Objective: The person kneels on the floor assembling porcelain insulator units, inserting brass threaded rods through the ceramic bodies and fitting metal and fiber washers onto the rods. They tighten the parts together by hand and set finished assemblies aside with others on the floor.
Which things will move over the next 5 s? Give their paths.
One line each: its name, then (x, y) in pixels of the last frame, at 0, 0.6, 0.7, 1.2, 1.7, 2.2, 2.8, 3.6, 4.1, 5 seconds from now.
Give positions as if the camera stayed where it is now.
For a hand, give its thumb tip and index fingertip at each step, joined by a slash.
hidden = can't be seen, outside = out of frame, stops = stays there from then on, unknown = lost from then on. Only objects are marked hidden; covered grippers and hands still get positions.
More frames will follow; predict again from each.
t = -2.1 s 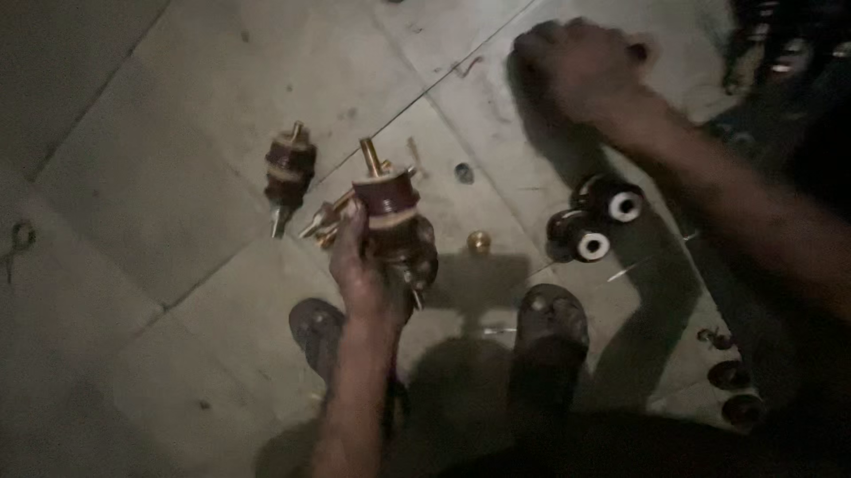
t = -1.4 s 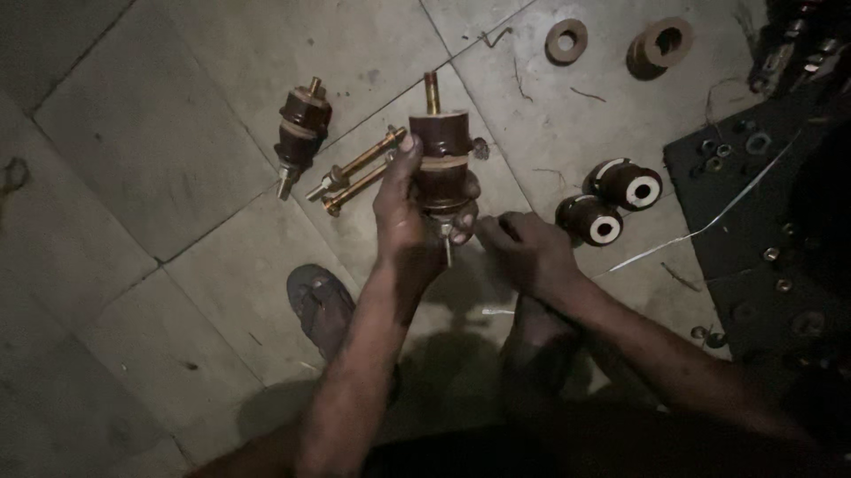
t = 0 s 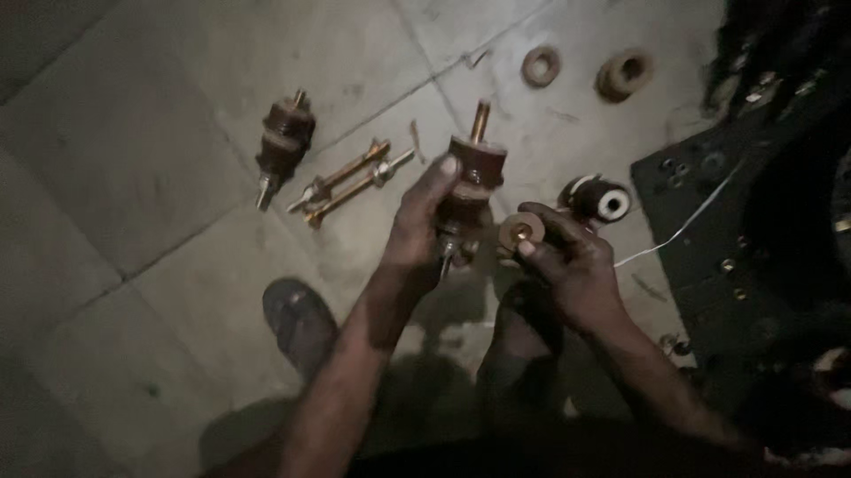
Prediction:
brown porcelain insulator assembly: (467, 189) (553, 239) (558, 239) (552, 245) (545, 246) (541, 243) (545, 257) (552, 261) (552, 261) (364, 122)
tan fiber washer: (520, 234) (613, 184) (614, 190) (606, 203) (595, 228) (586, 234) (589, 250) (590, 257) (595, 260) (385, 98)
brass flange nut: (521, 235) (625, 173) (624, 181) (621, 199) (619, 216) (615, 226) (617, 246) (610, 255) (609, 259) (384, 95)
left hand: (444, 156)/(481, 171) (556, 226)/(566, 222) (556, 229)/(568, 224) (556, 240)/(558, 219) (561, 253)/(562, 228) (568, 262)/(563, 224) (569, 278)/(572, 230) (570, 287)/(568, 237) (571, 288)/(575, 235) (385, 138)/(354, 101)
right hand: (524, 243)/(526, 211) (617, 203)/(623, 175) (621, 208)/(626, 178) (613, 221)/(621, 192) (642, 227)/(636, 213) (628, 236)/(628, 221) (683, 220)/(661, 174) (652, 267)/(654, 197) (691, 237)/(652, 232) (539, 296)/(538, 246)

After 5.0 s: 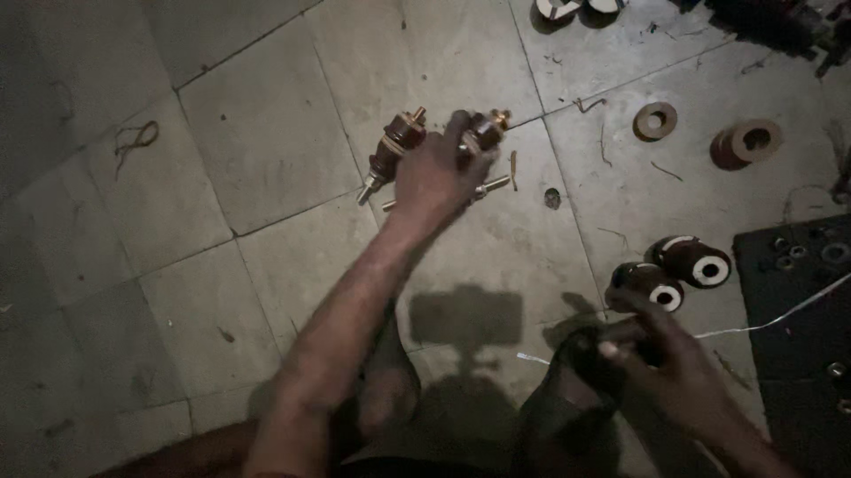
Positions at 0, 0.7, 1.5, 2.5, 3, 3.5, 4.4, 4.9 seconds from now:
brown porcelain insulator assembly: (473, 141) (444, 153) stops
tan fiber washer: (495, 123) (467, 136) hidden hidden hidden hidden hidden hidden
brass flange nut: (500, 119) (480, 136) stops
brass threaded rod with steel nut: (468, 194) (470, 197) (540, 271) (537, 266) (511, 300) (517, 308) (505, 315) (503, 311)
brass threaded rod with steel nut: (394, 204) (442, 190) hidden hidden (499, 260) stops
brass flange nut: hidden hidden hidden hidden (593, 325) (567, 319) (561, 329) (575, 324)
left hand: (487, 159)/(465, 122) (445, 225)/(462, 188) (537, 291)/(534, 277) (540, 300)/(559, 278) (487, 315)/(519, 307) (473, 323)/(491, 307) (458, 343)/(483, 314) (469, 309)/(474, 321)
right hand: (608, 347)/(616, 297) (540, 362)/(543, 297) (508, 320)/(500, 310) (561, 350)/(582, 316) (574, 334)/(590, 301) (582, 337)/(583, 315) (576, 335)/(576, 311) (574, 342)/(577, 306)

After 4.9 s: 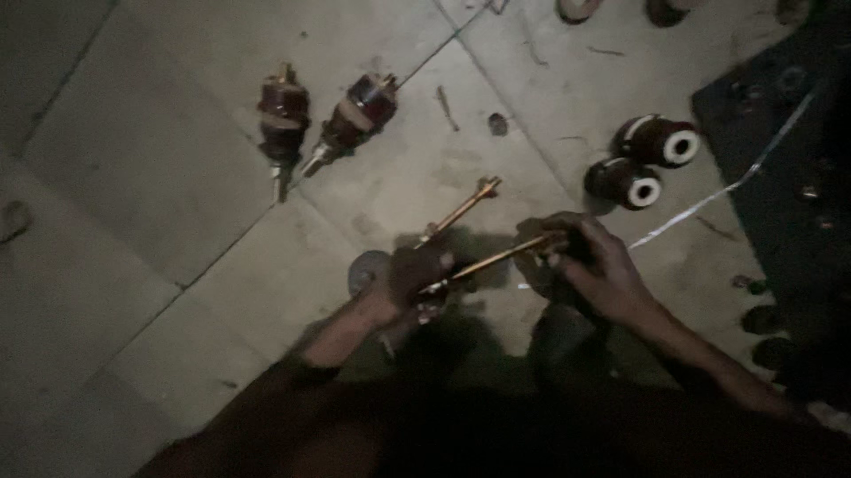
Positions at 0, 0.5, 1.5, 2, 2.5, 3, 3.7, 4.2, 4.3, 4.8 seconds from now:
brass threaded rod with steel nut: (479, 266) (476, 231) (466, 206) (472, 211) (509, 225) (503, 212) (486, 205) (531, 219) (530, 225) (513, 250)
brass flange nut: (553, 240) (542, 260) stops
tapered brown porcelain insulator body: (636, 187) (636, 187) (637, 184) (749, 181) (598, 156) (489, 236) (470, 227) (497, 239) (495, 247) (481, 272)
small stack of tan fiber rings: outside outside outside outside outside outside outside (520, 221) (513, 233) (498, 241)
left hand: (445, 266)/(454, 274) (447, 249)/(465, 236) (449, 227)/(439, 218) (447, 225)/(454, 224) (478, 241)/(488, 235) (473, 236)/(498, 200) (458, 234)/(481, 244) (493, 255)/(509, 251) (498, 259)/(512, 255) (500, 250)/(520, 247)
right hand: (558, 258)/(549, 222) (636, 182)/(642, 145) (620, 217)/(639, 158) (774, 199)/(743, 143) (619, 165)/(589, 139) (502, 273)/(508, 217) outside (541, 243)/(544, 165) (530, 259)/(528, 175) (502, 286)/(517, 204)

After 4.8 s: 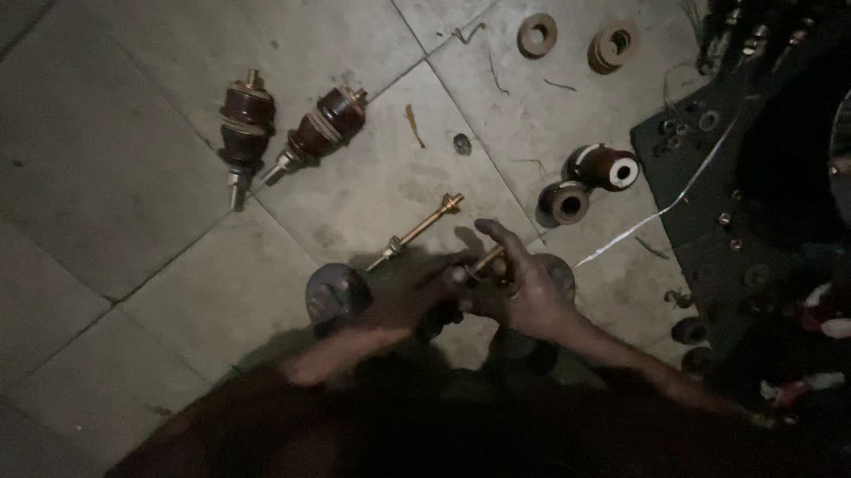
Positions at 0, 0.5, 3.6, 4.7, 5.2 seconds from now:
brass threaded rod with steel nut: (476, 267) (461, 244) hidden (477, 296) (446, 238)
tapered brown porcelain insulator body: (445, 288) (433, 291) hidden (428, 311) (411, 293)
short brown porcelain collar: (566, 204) (569, 211) hidden (468, 301) (436, 258)
small stack of tan fiber rings: (463, 257) (450, 264) hidden hidden (423, 280)
left hand: (464, 266)/(482, 264) (440, 243)/(460, 269) (399, 222)/(409, 230) (445, 309)/(451, 274) (412, 259)/(432, 284)
right hand: (465, 302)/(480, 223) (570, 239)/(579, 212) (684, 378)/(719, 383) (475, 332)/(473, 231) (513, 296)/(508, 263)

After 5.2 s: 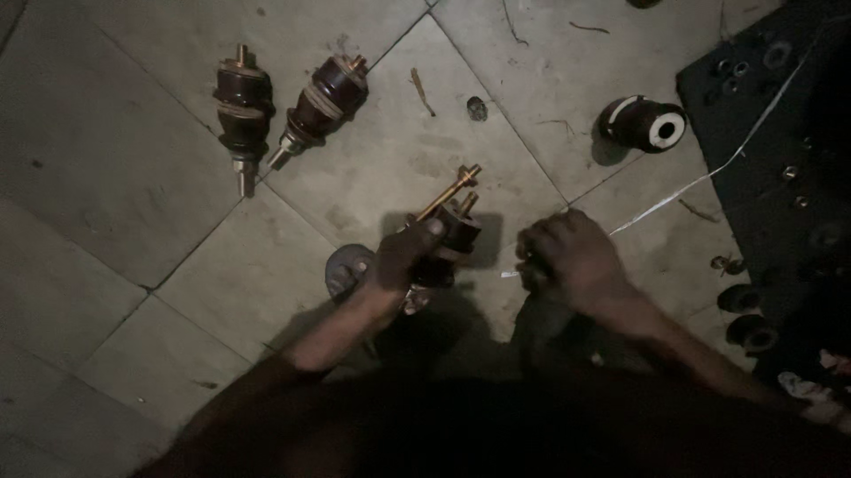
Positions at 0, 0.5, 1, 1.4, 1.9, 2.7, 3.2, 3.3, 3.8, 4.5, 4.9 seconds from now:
brass threaded rod with steel nut: (467, 206) (496, 225) (511, 226) (509, 233) (514, 236) (518, 235) (517, 236) (517, 238) (514, 245) (499, 235) (499, 231)
brass flange nut: hidden (542, 209) (524, 214) (525, 219) (531, 220) (535, 221) (535, 220) (534, 226) (531, 232) hidden hidden
tapered brown porcelain insulator body: (432, 266) (453, 275) (456, 272) hidden hidden hidden hidden hidden hidden (453, 280) (451, 273)
short brown porcelain collar: (455, 231) (479, 247) (488, 250) (485, 254) (490, 254) (494, 253) (496, 254) (494, 254) (486, 264) (476, 256) (479, 250)
small stack of tan fiber rings: (444, 252) (467, 267) hidden hidden hidden hidden hidden hidden hidden hidden hidden
left hand: (431, 232)/(454, 255) (464, 239)/(473, 260) (476, 241)/(492, 253) (479, 246)/(487, 257) (481, 251)/(491, 256) (486, 251)/(496, 252) (487, 255)/(491, 266) (488, 255)/(493, 262) (484, 266)/(492, 265) (472, 250)/(483, 250) (464, 255)/(473, 249)
right hand: (541, 262)/(535, 228) (542, 219)/(540, 200) (531, 226)/(531, 203) (540, 230)/(534, 212) (548, 231)/(543, 216) (551, 230)/(547, 214) (552, 227)/(546, 216) (553, 231)/(545, 219) (539, 236)/(539, 228) outside outside

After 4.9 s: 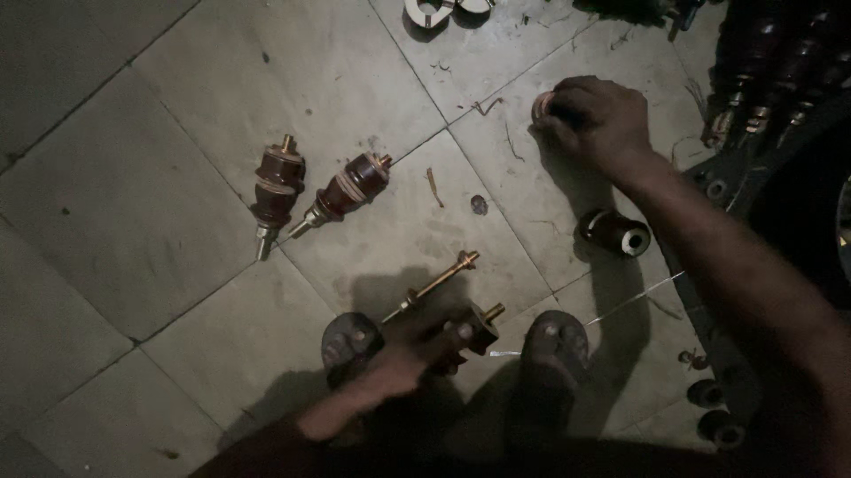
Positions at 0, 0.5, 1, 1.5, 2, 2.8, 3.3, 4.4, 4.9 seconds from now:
brass threaded rod with steel nut: (491, 315) (492, 315) (467, 243) (461, 244) (477, 264) (506, 311) (517, 315) (515, 342) (509, 334)
brass flange nut: hidden hidden (544, 232) (500, 296) hidden hidden (530, 302) (540, 328) (535, 326)
tapered brown porcelain insulator body: (444, 351) (448, 350) (438, 304) (437, 304) (438, 317) (449, 335) (450, 341) (457, 353) (452, 349)
short brown porcelain collar: (471, 331) (472, 334) (458, 269) (453, 270) (463, 288) (485, 321) (487, 329) (494, 346) (489, 339)
small stack of tan fiber rings: hidden hidden hidden (444, 295) (446, 310) (464, 327) (465, 336) (473, 349) (467, 345)
tan fiber washer: (545, 109) (546, 106) (524, 195) (501, 292) (512, 287) (523, 297) (509, 320) (519, 341) (513, 332)
left hand: (458, 335)/(465, 328) (462, 334)/(467, 319) (430, 275)/(460, 288) (483, 329)/(466, 268) (478, 340)/(468, 281) (486, 347)/(476, 328) (488, 356)/(488, 316) (486, 375)/(484, 333) (483, 373)/(479, 333)
right hand: (547, 119)/(553, 103) (546, 125)/(554, 96) (549, 251)/(543, 223) (503, 301)/(495, 274) (530, 287)/(524, 275) (536, 323)/(533, 290) (544, 313)/(541, 299) (546, 308)/(549, 317) (538, 343)/(539, 324)

